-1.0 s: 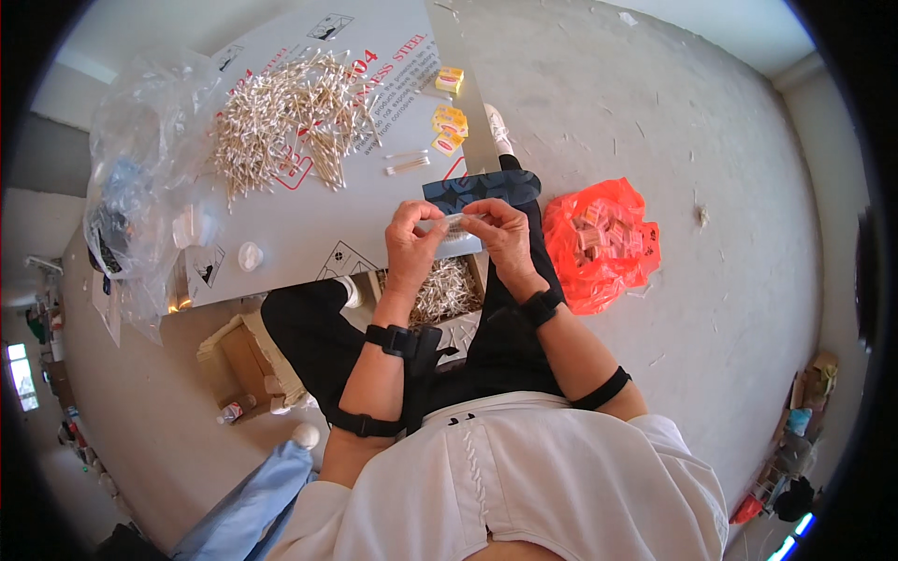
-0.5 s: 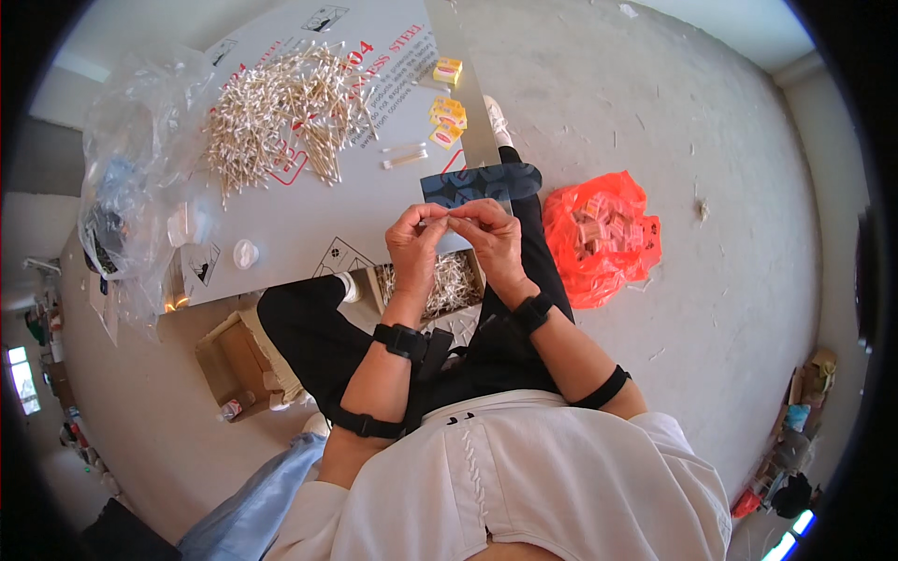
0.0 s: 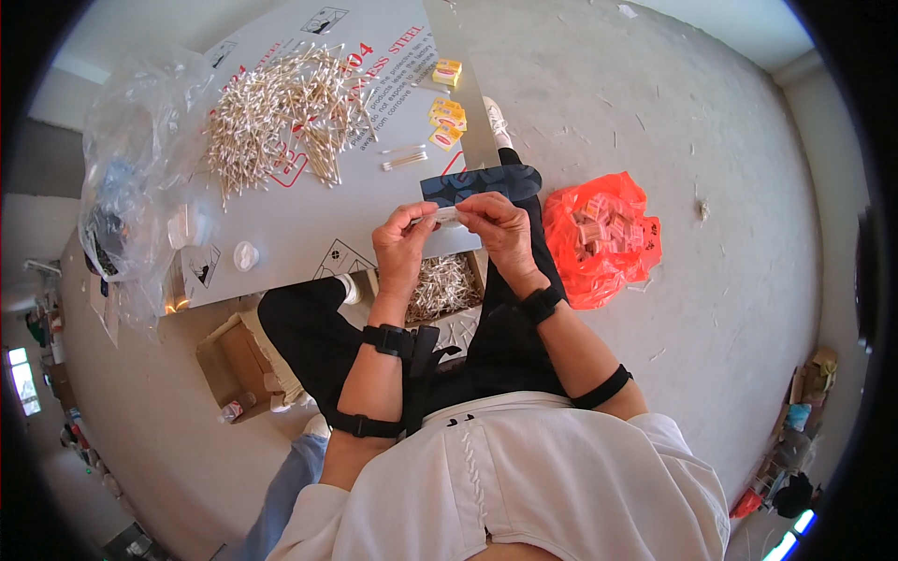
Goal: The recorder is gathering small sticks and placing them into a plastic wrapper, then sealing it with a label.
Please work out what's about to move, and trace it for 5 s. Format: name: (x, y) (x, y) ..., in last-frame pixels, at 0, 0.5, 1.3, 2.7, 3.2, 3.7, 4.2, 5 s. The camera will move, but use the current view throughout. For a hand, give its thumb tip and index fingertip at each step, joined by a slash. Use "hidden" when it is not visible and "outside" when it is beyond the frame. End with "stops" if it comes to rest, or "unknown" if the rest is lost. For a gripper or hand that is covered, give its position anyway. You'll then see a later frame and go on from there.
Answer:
small clear plastic packet of cotton swabs: (443, 219) (446, 221) (447, 222) (440, 229) (438, 221) (438, 221) (421, 230) (413, 219)
left hand: (431, 217)/(434, 205) (438, 215)/(439, 213) (432, 216)/(429, 213) (415, 227)/(413, 225) (423, 221)/(423, 213) (424, 217)/(425, 211) (412, 227)/(411, 224) (379, 229)/(381, 220)
right hand: (459, 218)/(458, 208) (454, 213)/(462, 208) (459, 212)/(464, 210) (463, 218)/(464, 213) (448, 213)/(445, 207) (448, 216)/(446, 209) (423, 229)/(430, 224) (466, 218)/(462, 228)

